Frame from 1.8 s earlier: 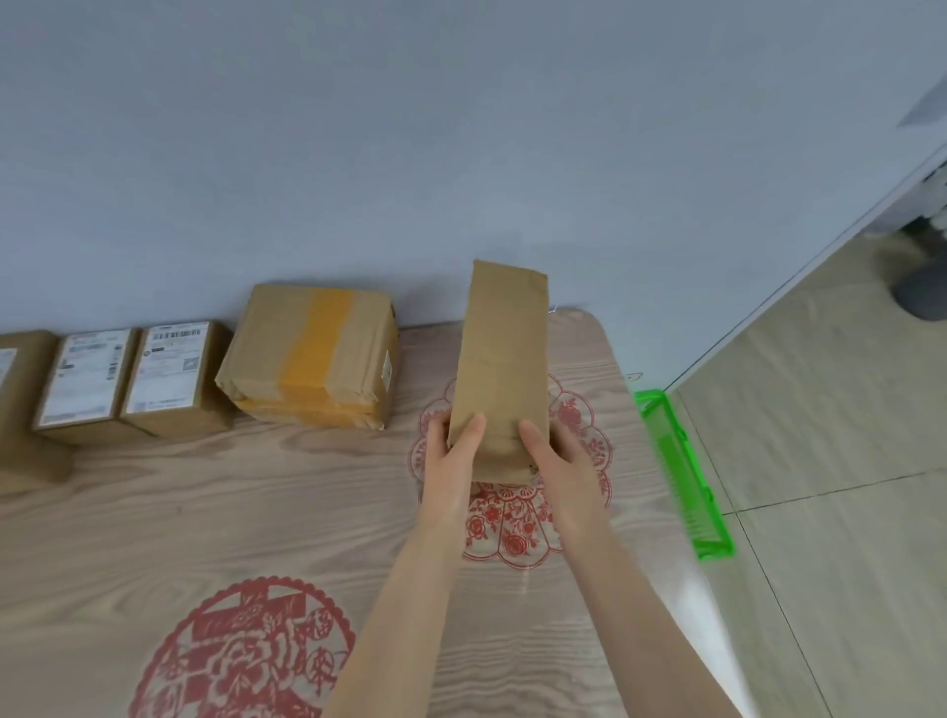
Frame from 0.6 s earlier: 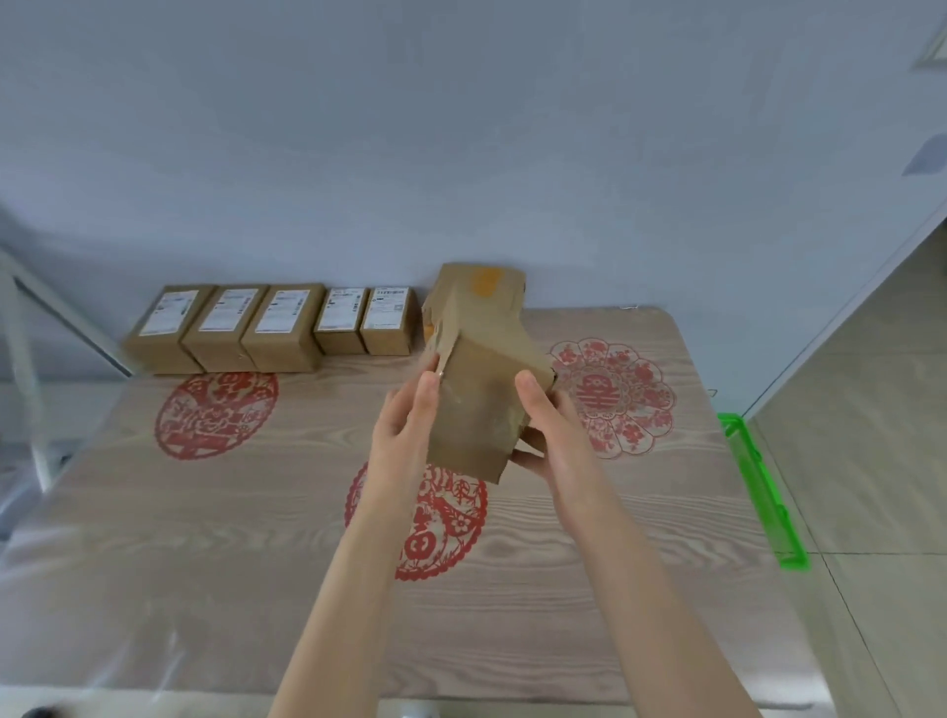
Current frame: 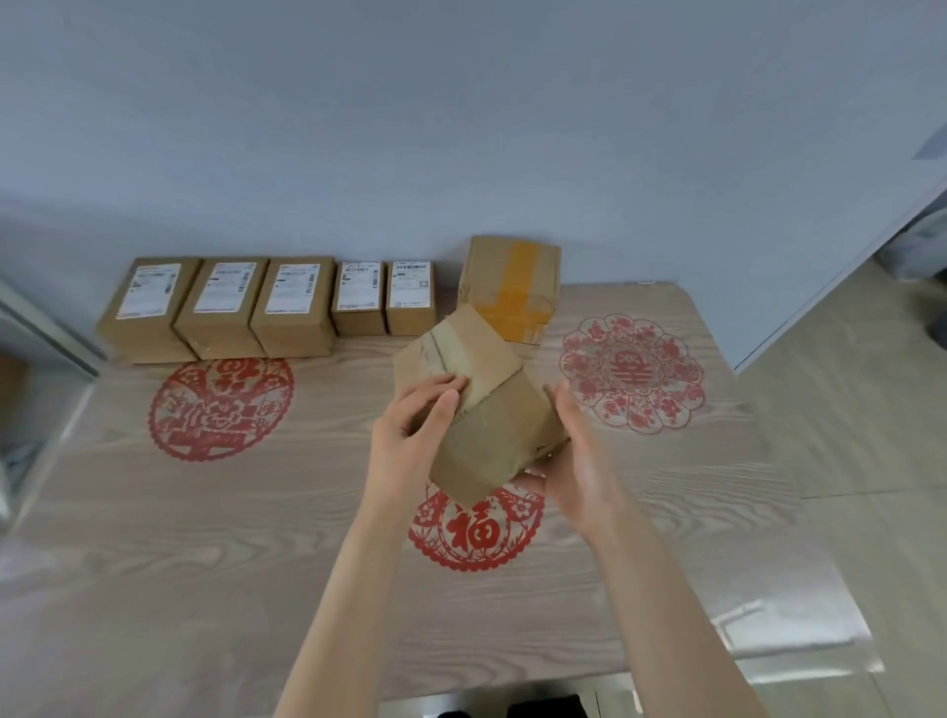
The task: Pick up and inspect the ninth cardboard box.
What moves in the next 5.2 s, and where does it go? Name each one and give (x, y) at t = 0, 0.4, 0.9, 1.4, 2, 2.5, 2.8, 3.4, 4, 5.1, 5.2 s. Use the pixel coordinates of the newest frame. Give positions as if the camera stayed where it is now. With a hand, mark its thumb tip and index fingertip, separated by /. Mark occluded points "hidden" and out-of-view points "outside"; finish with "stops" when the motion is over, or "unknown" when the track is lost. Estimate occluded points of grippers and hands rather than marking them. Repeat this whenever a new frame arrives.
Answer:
long cardboard box with clear tape: (479, 403) (470, 419) (485, 411) (470, 417) (443, 473) (438, 486) (441, 485) (450, 481) stops
left hand: (458, 394)/(472, 381) (470, 405)/(404, 362) (484, 422)/(424, 373) (464, 437)/(419, 396) (432, 474)/(393, 436) (430, 462)/(379, 429) (434, 451)/(400, 428) (446, 504)/(412, 442) (453, 513)/(425, 451) (449, 515)/(392, 438) (455, 520)/(399, 441)
right hand: (554, 381)/(513, 391) (506, 413)/(502, 414) (514, 418)/(515, 420) (498, 452)/(509, 431) (458, 475)/(486, 462) (444, 472)/(485, 442) (455, 469)/(488, 431) (455, 502)/(479, 437) (456, 505)/(475, 445) (458, 517)/(467, 459) (461, 513)/(471, 457)

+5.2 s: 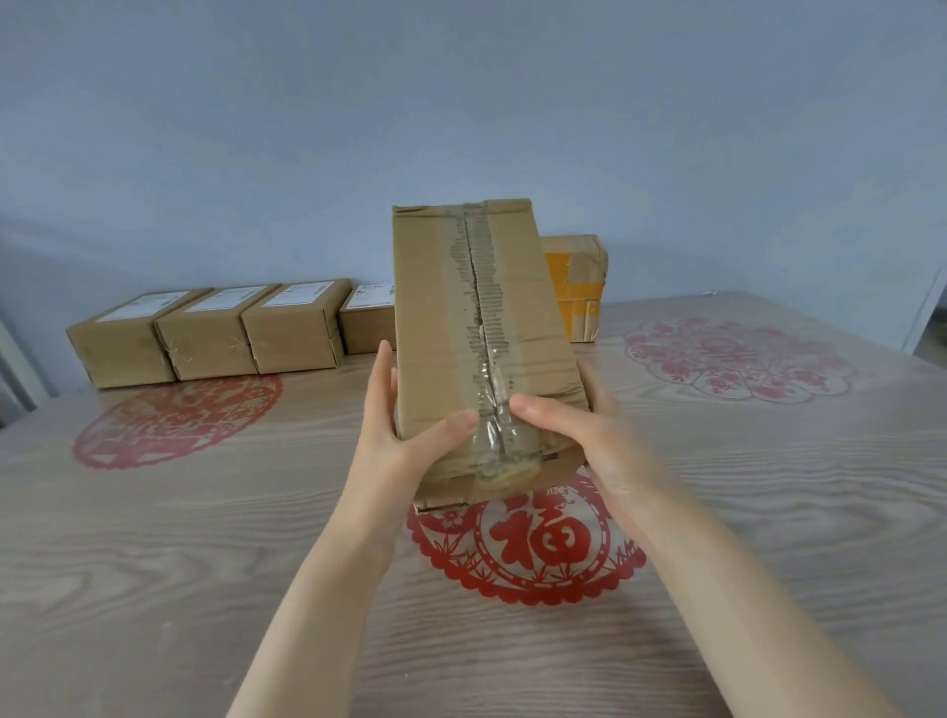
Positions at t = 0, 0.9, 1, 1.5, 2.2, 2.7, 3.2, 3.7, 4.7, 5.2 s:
long cardboard box with clear tape: (484, 355) (492, 367) (489, 362) (475, 360) (481, 359) (495, 335) (477, 326) (502, 321) (490, 362) (505, 349)
left hand: (499, 428)/(401, 326) (505, 414)/(433, 329) (506, 418)/(435, 330) (490, 405)/(415, 331) (503, 409)/(427, 336) (523, 413)/(423, 316) (475, 378)/(381, 305) (497, 364)/(382, 256) (493, 372)/(392, 264) (507, 397)/(410, 294)
right hand: (509, 411)/(519, 350) (514, 388)/(530, 327) (515, 391)/(527, 324) (502, 404)/(524, 324) (507, 405)/(549, 297) (507, 390)/(566, 283) (506, 394)/(538, 296) (546, 362)/(564, 296) (507, 348)/(526, 283) (512, 360)/(539, 304)

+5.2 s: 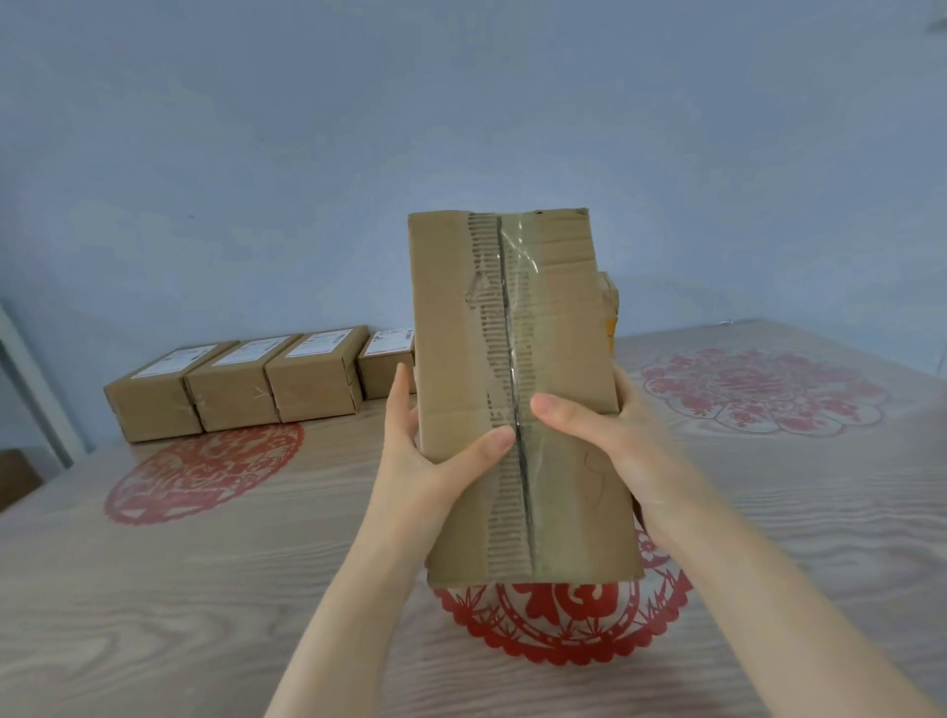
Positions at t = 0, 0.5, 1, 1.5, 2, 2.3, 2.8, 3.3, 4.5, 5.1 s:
long cardboard box with clear tape: (518, 397) (513, 382) (498, 380) (495, 396) (510, 400) (513, 395) (508, 375) (512, 348) (497, 425) (507, 428)
left hand: (522, 448)/(424, 346) (525, 452)/(483, 390) (497, 439)/(417, 373) (495, 431)/(449, 379) (489, 422)/(451, 381) (498, 427)/(446, 367) (489, 423)/(453, 359) (493, 415)/(447, 348) (494, 391)/(393, 344) (485, 405)/(402, 329)
right hand: (525, 409)/(550, 349) (536, 418)/(545, 363) (518, 442)/(533, 354) (504, 449)/(557, 322) (516, 434)/(578, 313) (519, 423)/(562, 332) (524, 438)/(554, 325) (521, 431)/(549, 321) (507, 404)/(537, 311) (529, 406)/(534, 351)

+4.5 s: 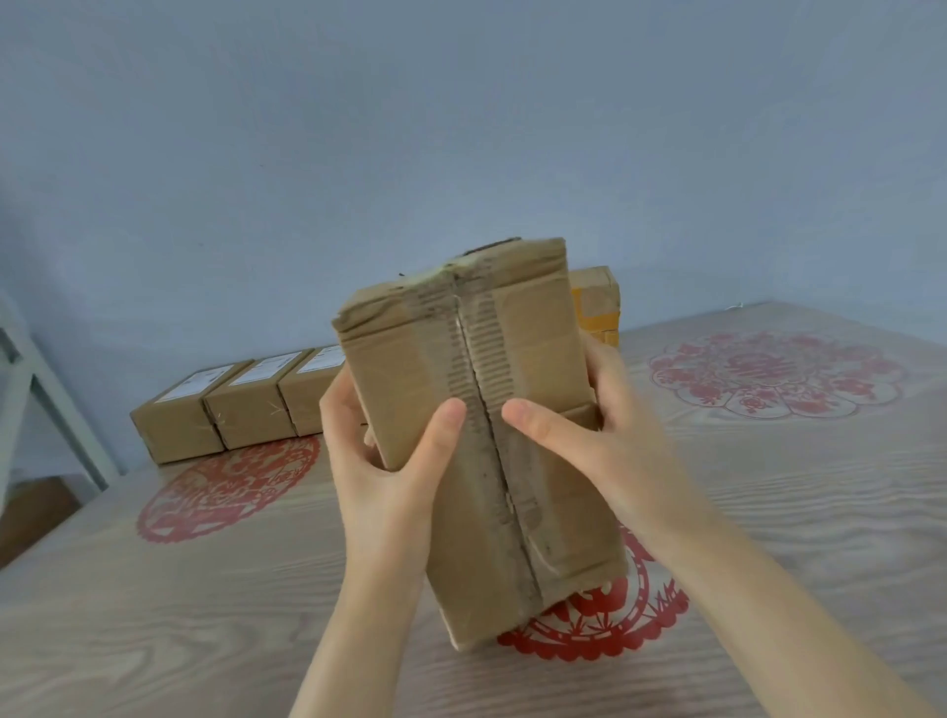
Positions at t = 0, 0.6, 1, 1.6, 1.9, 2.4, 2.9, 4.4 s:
long cardboard box with clear tape: (488, 429) (501, 431) (487, 412) (507, 389) (473, 378) (499, 385) (471, 384) (473, 348)
left hand: (481, 397)/(387, 357) (475, 411)/(396, 341) (478, 422)/(386, 354) (518, 458)/(413, 374) (498, 445)/(428, 379) (513, 441)/(442, 368) (466, 419)/(377, 350) (527, 447)/(447, 345)
right hand: (494, 409)/(522, 315) (517, 409)/(526, 353) (510, 428)/(515, 381) (530, 412)/(540, 373) (504, 438)/(524, 359) (517, 405)/(565, 318) (533, 391)/(521, 339) (515, 407)/(531, 304)

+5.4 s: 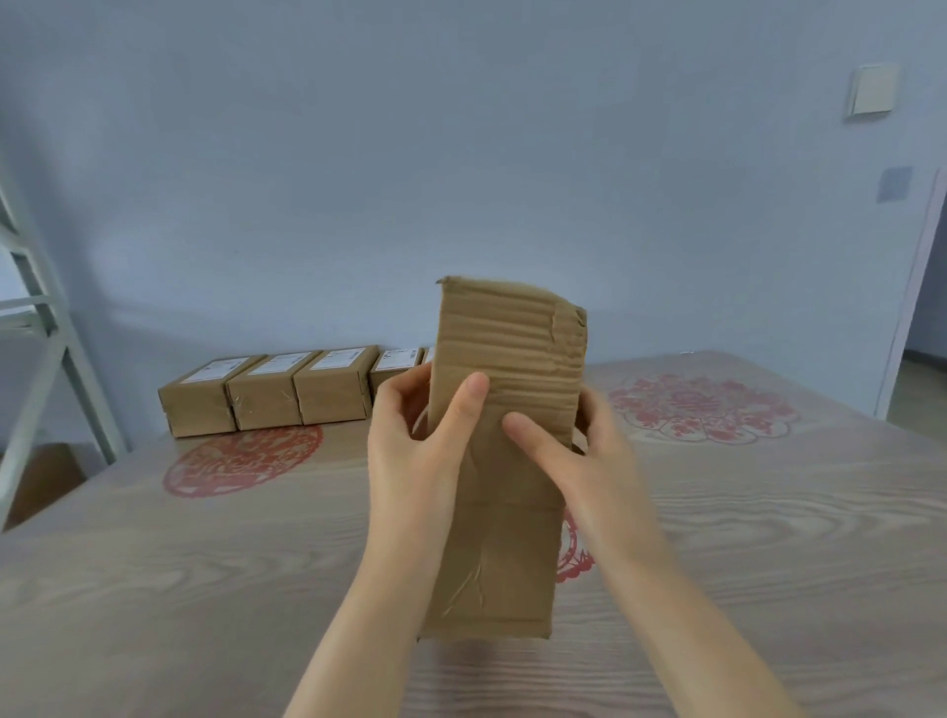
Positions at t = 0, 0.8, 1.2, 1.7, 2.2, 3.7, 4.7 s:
long cardboard box with clear tape: (503, 452) (503, 445) (499, 405) (493, 361) (486, 368) (480, 403) (487, 363)
left hand: (485, 385)/(448, 363) (505, 428)/(456, 405) (513, 421)/(461, 369) (484, 392)/(455, 352) (477, 415)/(458, 367) (463, 409)/(440, 364) (477, 408)/(434, 353)
right hand: (502, 422)/(531, 371) (515, 434)/(540, 381) (503, 406)/(546, 351) (502, 374)/(535, 347) (496, 402)/(530, 343) (492, 413)/(511, 357) (502, 401)/(508, 346)

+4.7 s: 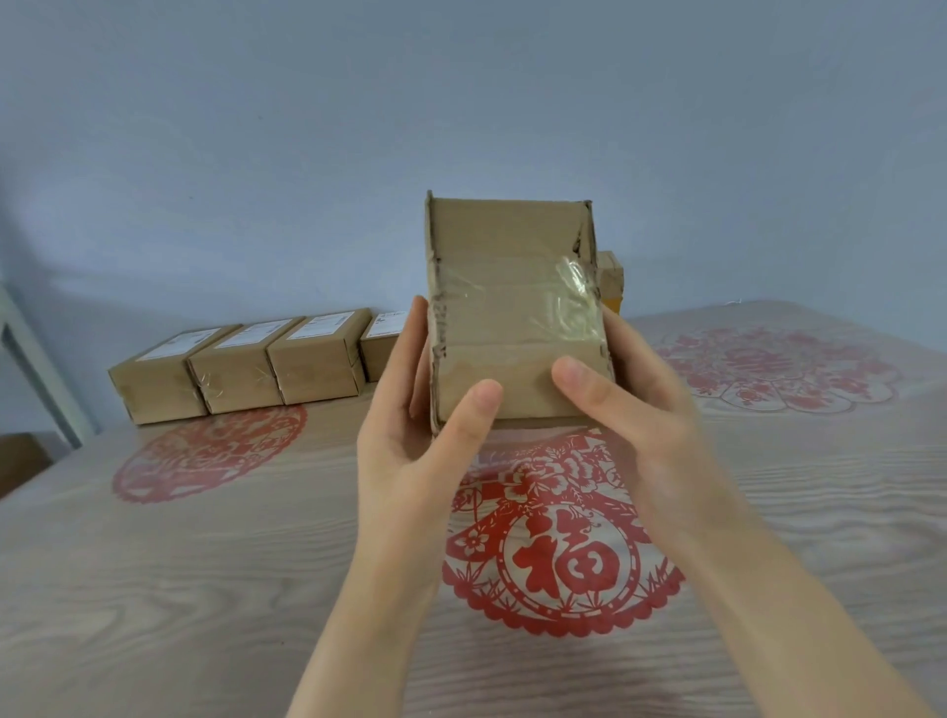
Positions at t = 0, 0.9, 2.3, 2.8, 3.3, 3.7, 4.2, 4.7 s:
long cardboard box with clear tape: (516, 312) (536, 381) (567, 382) (543, 367) (539, 338) (555, 335) (570, 347) (546, 385)
left hand: (503, 386)/(431, 302) (546, 360)/(446, 303) (579, 424)/(470, 328) (564, 437)/(475, 353) (550, 422)/(486, 358) (574, 439)/(503, 354) (610, 472)/(524, 331) (554, 420)/(512, 359)
right hand: (546, 372)/(545, 287) (576, 350)/(554, 251) (608, 395)/(588, 312) (569, 394)/(568, 340) (608, 386)/(596, 356) (592, 378)/(572, 364) (601, 412)/(575, 367) (580, 437)/(569, 338)

